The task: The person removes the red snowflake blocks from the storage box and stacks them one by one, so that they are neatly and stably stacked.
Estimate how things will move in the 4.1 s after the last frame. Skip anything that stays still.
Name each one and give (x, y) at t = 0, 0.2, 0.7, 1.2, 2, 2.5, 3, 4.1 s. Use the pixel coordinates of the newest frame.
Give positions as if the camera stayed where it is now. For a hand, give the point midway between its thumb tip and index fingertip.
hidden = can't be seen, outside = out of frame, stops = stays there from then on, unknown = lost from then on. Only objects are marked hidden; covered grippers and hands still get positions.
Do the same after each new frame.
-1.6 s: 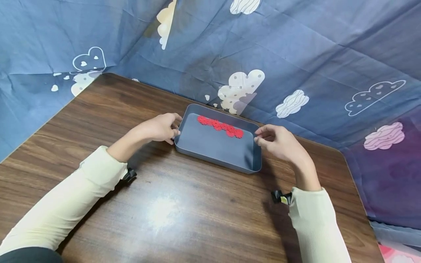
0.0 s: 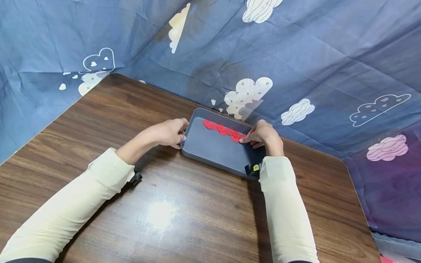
red snowflake block: (242, 137) (242, 138) (243, 140) (254, 135) (279, 153) (275, 157) stops
right hand: (250, 140) (250, 140) (252, 138) (261, 134) (286, 153) (284, 156) (284, 155) (256, 136)

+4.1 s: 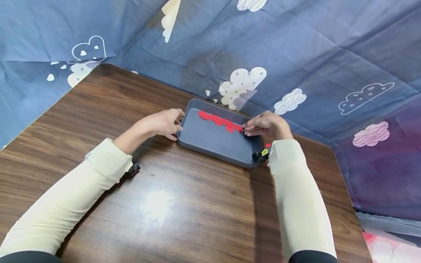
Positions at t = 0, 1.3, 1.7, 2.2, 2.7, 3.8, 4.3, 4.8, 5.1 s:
red snowflake block: (239, 129) (237, 128) (236, 128) (236, 129) (238, 127) (266, 130) (271, 143) (269, 145) (268, 145)
right hand: (251, 127) (245, 126) (243, 129) (244, 130) (248, 127) (276, 132) (281, 142) (279, 146) (278, 145)

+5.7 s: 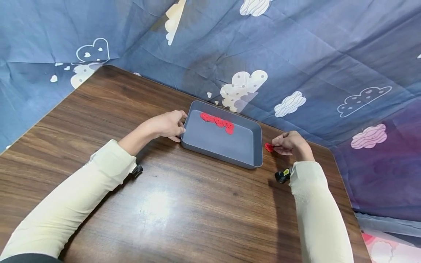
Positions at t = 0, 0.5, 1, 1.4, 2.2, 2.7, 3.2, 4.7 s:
red snowflake block: (230, 131) (230, 131) (230, 131) (230, 131) (229, 131) (229, 130) (230, 129) (267, 133)
right hand: (278, 143) (269, 126) (246, 124) (237, 128) (236, 130) (235, 131) (238, 129) (274, 134)

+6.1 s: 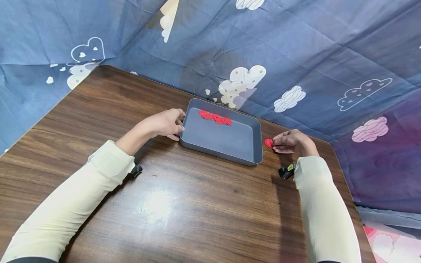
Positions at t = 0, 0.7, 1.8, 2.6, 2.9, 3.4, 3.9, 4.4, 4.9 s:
red snowflake block: (228, 121) (228, 121) (228, 121) (227, 128) (227, 127) (235, 125) (244, 124) (256, 125) (269, 132)
right hand: (279, 142) (272, 129) (235, 122) (234, 126) (234, 126) (242, 123) (251, 123) (263, 124) (276, 131)

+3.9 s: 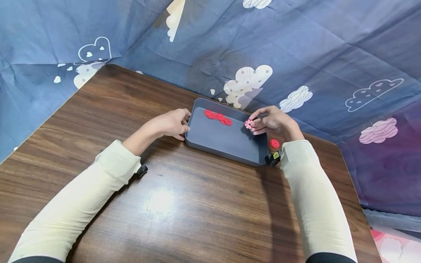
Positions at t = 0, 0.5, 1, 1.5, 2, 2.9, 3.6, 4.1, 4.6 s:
red snowflake block: (249, 124) (262, 126) (275, 133) (275, 142) stops
red snowflake block: (228, 122) (228, 122) (228, 122) (228, 122) (228, 122) (228, 122) (228, 122) (231, 129) (232, 130)
right hand: (257, 123) (269, 124) (282, 132) (285, 140) (285, 141) (258, 125) (234, 124) (238, 129) (239, 129)

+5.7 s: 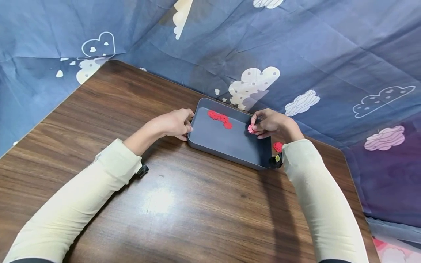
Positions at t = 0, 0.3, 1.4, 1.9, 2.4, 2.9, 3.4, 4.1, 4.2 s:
red snowflake block: (252, 129) (258, 130) (285, 139) (283, 144) (280, 145) stops
right hand: (258, 127) (264, 128) (293, 138) (291, 143) (290, 144) (292, 144) (287, 134) (261, 123) (257, 122)

